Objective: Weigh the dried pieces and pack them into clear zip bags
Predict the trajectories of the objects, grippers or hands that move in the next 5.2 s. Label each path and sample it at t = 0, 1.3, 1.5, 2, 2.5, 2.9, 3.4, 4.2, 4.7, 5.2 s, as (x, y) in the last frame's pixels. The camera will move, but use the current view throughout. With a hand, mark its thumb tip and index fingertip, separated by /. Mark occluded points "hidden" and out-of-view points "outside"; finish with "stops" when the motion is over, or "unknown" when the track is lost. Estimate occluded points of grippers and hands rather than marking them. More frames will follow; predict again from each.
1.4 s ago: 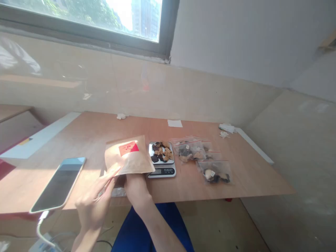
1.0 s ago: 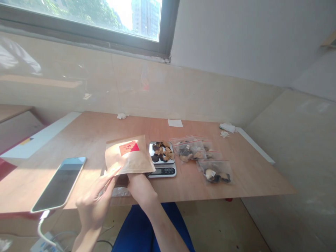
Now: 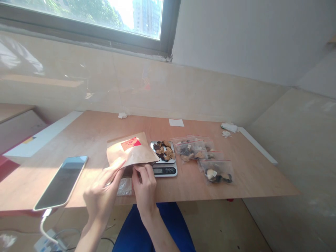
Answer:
brown paper pouch with red label: (131, 152) (121, 127) stops
clear zip bag: hidden (121, 168) (121, 167) (121, 168) (121, 168) (131, 165) (137, 164) (135, 158) (137, 161) (142, 161)
left hand: (123, 169)/(124, 162) (133, 173)/(129, 174) (136, 173)/(131, 177) (132, 173)/(131, 179) (133, 173)/(131, 178) (134, 184)/(134, 189) (141, 172)/(140, 179) (128, 154)/(129, 163) (133, 156)/(134, 161) (138, 155)/(139, 160)
right hand: (137, 169)/(132, 167) (139, 207)/(132, 208) (131, 222)/(125, 223) (131, 201)/(124, 204) (136, 199)/(128, 201) (142, 181)/(141, 176) (141, 170)/(139, 172) (162, 154)/(167, 147) (166, 156)/(164, 152) (169, 151)/(165, 150)

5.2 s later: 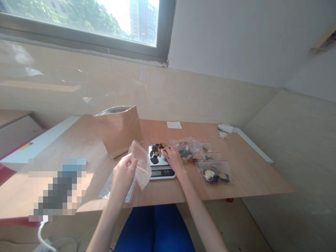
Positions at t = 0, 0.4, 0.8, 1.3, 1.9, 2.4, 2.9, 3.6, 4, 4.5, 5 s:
clear zip bag: (140, 164) (141, 165) (142, 169) (139, 166) (132, 166) (136, 165) (140, 169) (135, 165) (141, 165) (145, 167) (150, 165)
handful of dried pieces: (165, 153) (166, 150) (145, 154) (140, 160) (133, 172) (136, 171) (136, 167) (136, 163) (138, 162) (142, 162) (151, 168)
handful of dark dried pieces: (155, 153) (155, 153) (155, 153) (155, 153) (154, 153) (157, 149) (140, 145) (136, 163) (139, 163) (142, 163) (150, 170)
left hand: (136, 157)/(137, 163) (137, 159)/(138, 166) (141, 159)/(145, 156) (134, 161)/(138, 159) (123, 164)/(128, 163) (132, 159)/(132, 168) (137, 158)/(140, 164) (128, 161)/(128, 167) (132, 165)/(128, 168) (140, 165)/(137, 173) (138, 167)/(142, 169)
right hand: (167, 153)/(163, 152) (165, 147)/(163, 148) (141, 151)/(140, 154) (138, 155)/(135, 157) (149, 157)/(151, 151) (157, 143)/(156, 146) (136, 139)/(136, 142) (155, 154)/(158, 144) (160, 151)/(157, 151) (141, 147)/(141, 141) (158, 160)/(152, 159)

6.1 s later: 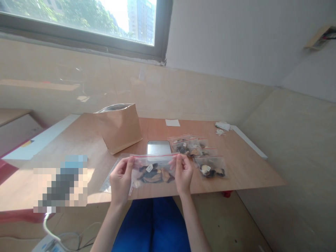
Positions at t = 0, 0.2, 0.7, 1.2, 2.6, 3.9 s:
handful of dark dried pieces: (147, 173) (147, 170) (148, 172) (149, 170) (149, 176) (150, 181)
left hand: (133, 158)/(136, 160) (133, 158)/(136, 161) (139, 161)/(140, 162) (142, 161)/(141, 157) (150, 168)/(150, 168) (143, 158)/(154, 167)
right hand: (179, 155)/(173, 159) (179, 155)/(172, 160) (172, 157)/(168, 162) (169, 158)/(166, 160) (159, 165)/(159, 168) (177, 158)/(165, 165)

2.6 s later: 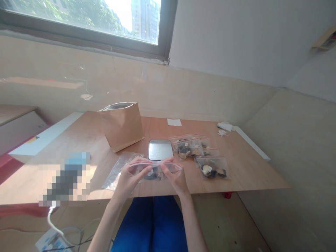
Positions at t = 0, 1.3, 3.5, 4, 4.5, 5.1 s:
brown paper pouch with red label: (122, 126) (122, 126) (135, 161) (132, 155) (134, 148) (128, 141)
clear zip bag: (154, 171) (158, 175) (194, 159) stops
left hand: (151, 166)/(152, 166) (145, 156)/(155, 166) (132, 187)/(134, 177) (129, 176)/(130, 169) (132, 161)/(133, 155) (118, 149)/(119, 143)
right hand: (161, 164)/(160, 167) (179, 157)/(166, 164) unknown

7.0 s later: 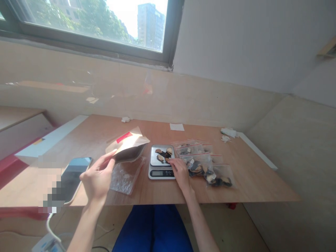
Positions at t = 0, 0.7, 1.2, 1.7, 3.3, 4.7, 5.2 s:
brown paper pouch with red label: (127, 146) (129, 149) (131, 148) (129, 149) (128, 155) (128, 151) (128, 152)
left hand: (113, 157)/(115, 151) (116, 160)/(118, 154) (121, 160)/(123, 154) (118, 159)/(120, 153) (120, 175)/(123, 166) (117, 165)/(120, 159) (118, 166)/(120, 160)
right hand: (172, 163)/(167, 163) (170, 158)/(167, 157) (153, 159)/(149, 157) (163, 169)/(157, 163) (128, 163)/(127, 155) (172, 160)/(169, 152) (176, 161)/(170, 155)

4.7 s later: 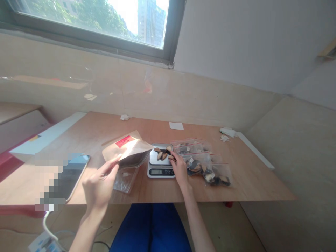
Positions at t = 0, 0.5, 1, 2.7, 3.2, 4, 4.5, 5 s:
brown paper pouch with red label: (127, 149) (127, 150) (127, 151) (127, 155) (124, 151) (126, 153) (120, 155) (120, 155)
left hand: (116, 164)/(118, 158) (117, 164)/(119, 158) (114, 165)/(116, 159) (118, 174)/(121, 167) (109, 167)/(112, 160) (114, 169)/(116, 162) (112, 175)/(116, 168) (113, 176)/(117, 169)
right hand: (171, 158)/(168, 151) (175, 160)/(169, 153) (155, 161)/(148, 159) (125, 165)/(121, 158) (149, 172)/(150, 161) (143, 173)/(134, 169) (118, 160)/(115, 159) (119, 166)/(118, 155)

